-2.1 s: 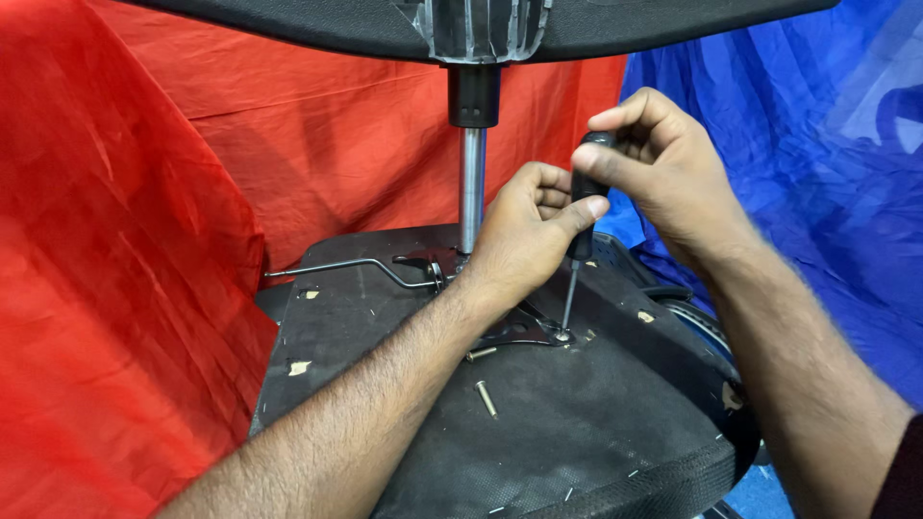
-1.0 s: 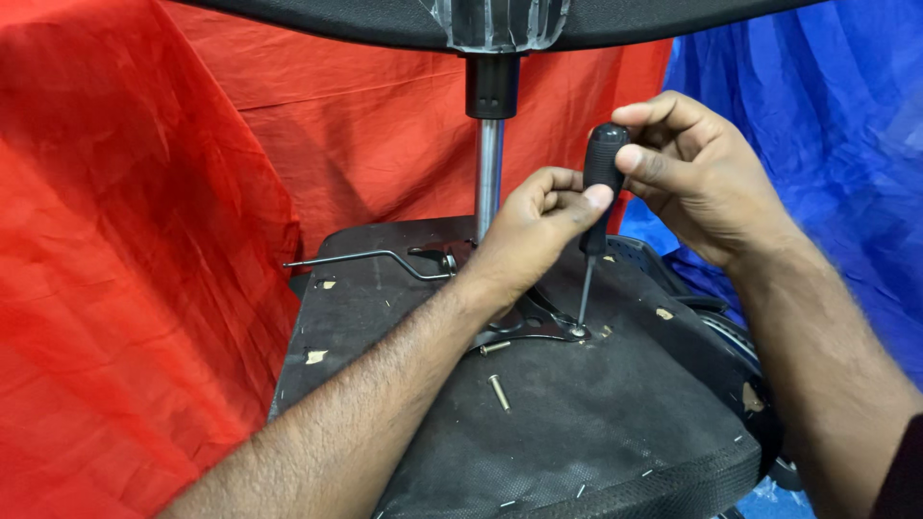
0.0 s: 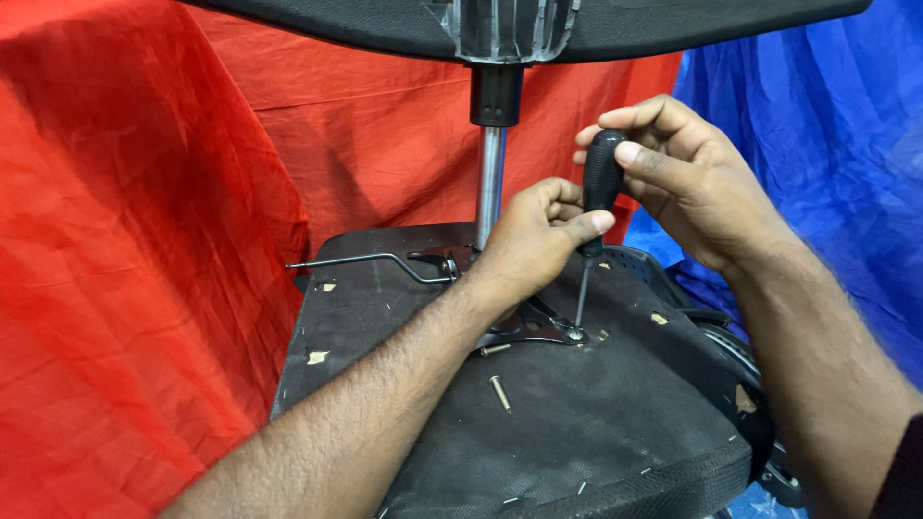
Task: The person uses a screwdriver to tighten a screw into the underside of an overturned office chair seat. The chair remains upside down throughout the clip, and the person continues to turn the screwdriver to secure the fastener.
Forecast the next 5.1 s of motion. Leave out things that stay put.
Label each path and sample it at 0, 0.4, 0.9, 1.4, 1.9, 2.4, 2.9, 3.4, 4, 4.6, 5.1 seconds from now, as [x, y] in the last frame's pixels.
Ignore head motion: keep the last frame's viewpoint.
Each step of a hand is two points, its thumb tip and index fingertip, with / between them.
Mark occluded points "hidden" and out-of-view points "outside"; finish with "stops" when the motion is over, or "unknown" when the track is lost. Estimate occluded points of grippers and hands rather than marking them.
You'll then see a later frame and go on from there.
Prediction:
left hand: [609, 216]/[597, 208] [620, 230]/[600, 207] [619, 231]/[596, 211] [599, 227]/[608, 217] [615, 236]/[608, 229] [621, 236]/[596, 221] [619, 225]/[605, 211] [607, 229]/[612, 217] [601, 224]/[607, 217] [598, 223]/[596, 214] [608, 228]/[601, 214]
right hand: [625, 153]/[616, 128] [600, 167]/[623, 127] [618, 165]/[629, 126] [626, 169]/[612, 123] [637, 154]/[632, 124] [618, 173]/[638, 131] [615, 164]/[625, 124] [622, 165]/[611, 130] [638, 152]/[619, 118] [613, 161]/[597, 118] [619, 151]/[601, 111]

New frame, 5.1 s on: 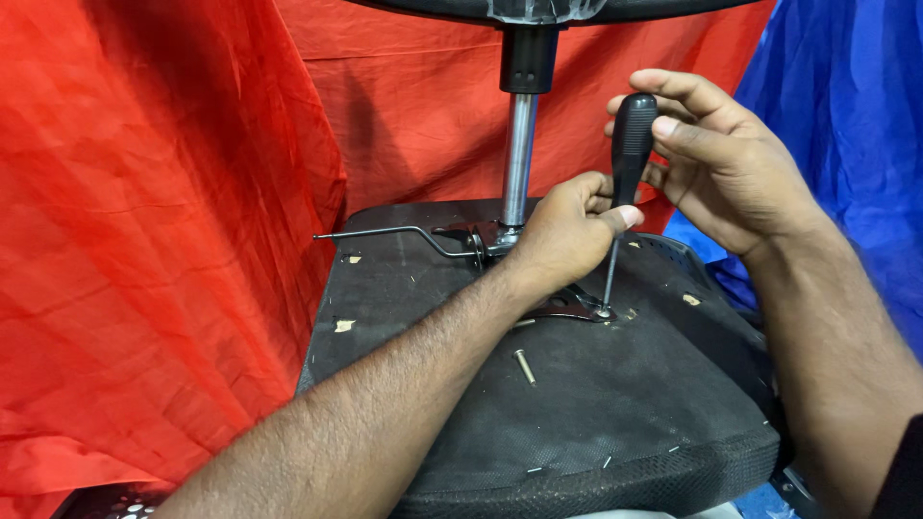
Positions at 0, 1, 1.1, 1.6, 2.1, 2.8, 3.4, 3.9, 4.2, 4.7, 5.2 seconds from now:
left hand: [641, 212]/[634, 198] [637, 208]/[622, 200] [639, 217]/[623, 204] [635, 211]/[627, 200] [635, 215]/[624, 213] [628, 197]/[627, 191] [625, 188]/[623, 180] [639, 208]/[614, 199] [632, 201]/[618, 195] [643, 213]/[623, 197] [637, 216]/[629, 205]
right hand: [662, 129]/[646, 87] [643, 136]/[632, 99] [629, 147]/[628, 108] [658, 143]/[640, 94] [683, 128]/[663, 96] [669, 136]/[656, 91] [656, 142]/[637, 92] [626, 161]/[647, 113] [668, 137]/[653, 102] [647, 146]/[657, 111] [652, 149]/[655, 109]

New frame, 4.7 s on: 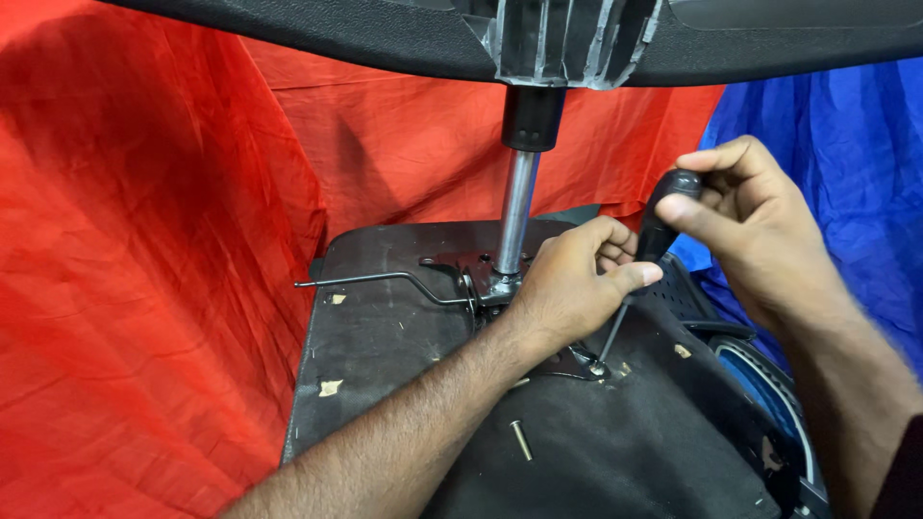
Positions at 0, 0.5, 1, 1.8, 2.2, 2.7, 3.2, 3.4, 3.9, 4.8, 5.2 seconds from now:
black-handled screwdriver: [648, 257] [642, 257] [644, 253] [635, 256] [635, 253] [637, 251] [647, 251] [645, 251] [642, 249] [636, 238] [646, 246]
left hand: [660, 274]/[637, 249] [654, 278]/[644, 258] [651, 271]/[639, 256] [639, 253]/[639, 234] [643, 266]/[633, 250] [652, 274]/[623, 256] [664, 274]/[642, 251] [663, 273]/[641, 250] [657, 264]/[634, 244] [647, 240]/[639, 224] [674, 229]/[636, 173]
right hand: [667, 202]/[680, 164] [674, 206]/[679, 163] [687, 195]/[685, 160] [652, 196]/[665, 159] [649, 191]/[654, 159] [643, 194]/[658, 162] [663, 190]/[667, 151] [670, 173]/[664, 147] [653, 195]/[665, 156] [675, 183]/[655, 136] [660, 192]/[667, 143]

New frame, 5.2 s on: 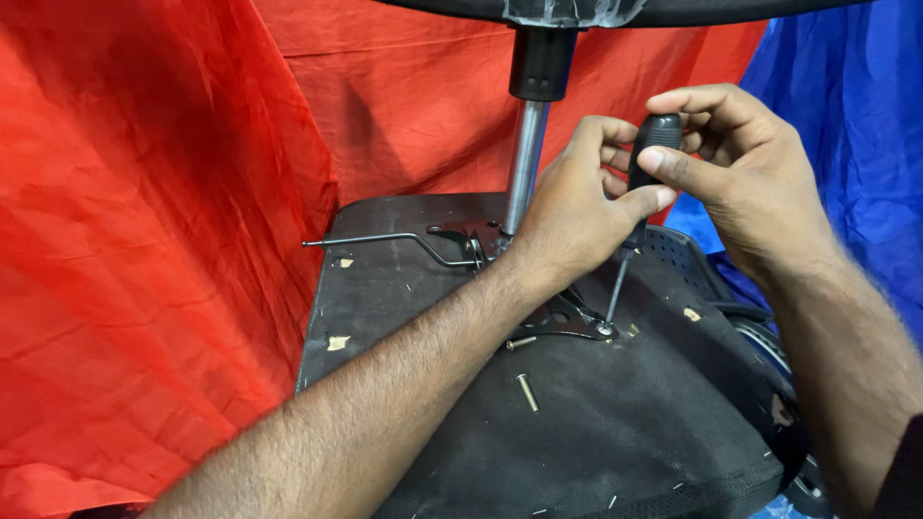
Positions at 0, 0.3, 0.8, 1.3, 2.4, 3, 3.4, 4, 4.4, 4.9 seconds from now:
black-handled screwdriver: [639, 213] [632, 209] [632, 216] [637, 222] [625, 223] [622, 223] [624, 217] [624, 216] [631, 217] [632, 215]
left hand: [666, 195]/[629, 143] [645, 183]/[633, 136] [656, 193]/[619, 151] [663, 206]/[623, 182] [648, 209]/[615, 189] [639, 202]/[610, 180] [627, 194]/[621, 188] [632, 201]/[618, 185] [659, 197]/[625, 168] [647, 191]/[626, 172]
right hand: [651, 158]/[657, 109] [671, 147]/[649, 107] [668, 146]/[653, 109] [657, 149]/[656, 112] [626, 161]/[639, 125] [624, 158]/[636, 115] [660, 149]/[639, 111] [666, 149]/[637, 109] [633, 158]/[651, 113] [655, 147]/[649, 102]

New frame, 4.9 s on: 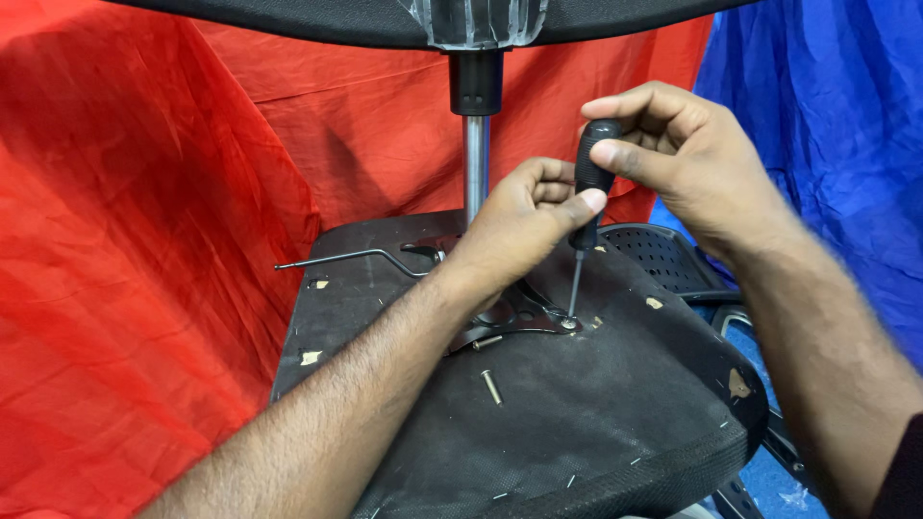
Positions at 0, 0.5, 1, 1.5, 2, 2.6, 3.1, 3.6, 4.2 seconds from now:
left hand: [597, 192]/[583, 177] [595, 188]/[591, 176] [613, 198]/[591, 186] [619, 203]/[584, 184] [620, 203]/[592, 175] [595, 202]/[596, 181] [603, 199]/[600, 180] [610, 214]/[582, 181] [617, 209]/[585, 177]
right hand: [596, 152]/[587, 112] [622, 146]/[597, 111] [601, 151]/[599, 113] [594, 157]/[604, 115] [597, 155]/[594, 111] [604, 158]/[598, 116] [621, 150]/[596, 112] [593, 163]/[602, 119] [596, 162]/[599, 111]

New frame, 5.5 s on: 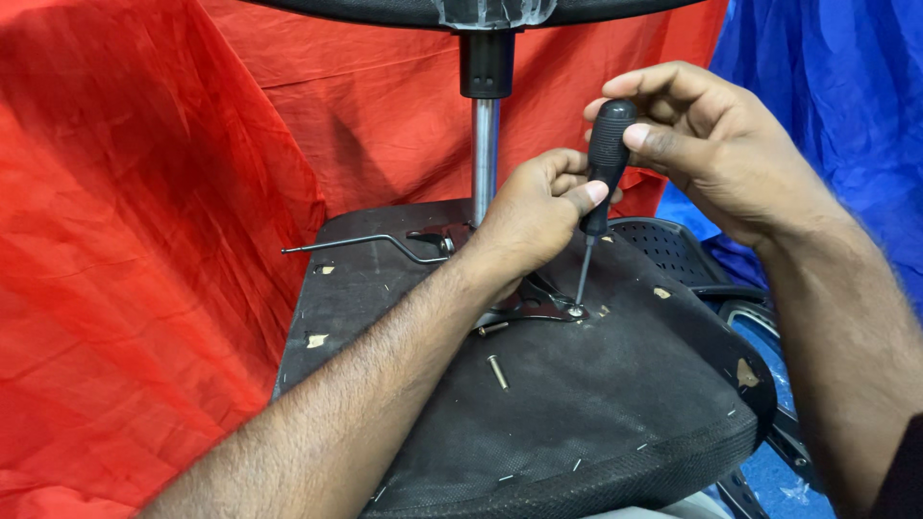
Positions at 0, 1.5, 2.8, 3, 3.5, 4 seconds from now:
left hand: [603, 183]/[610, 171] [629, 190]/[597, 162] [624, 201]/[599, 176] [614, 195]/[599, 178] [630, 200]/[600, 182] [635, 202]/[597, 179]
right hand: [629, 140]/[613, 95] [605, 141]/[615, 90] [612, 145]/[615, 96] [628, 137]/[610, 97] [607, 148]/[613, 97] [614, 142]/[622, 94]

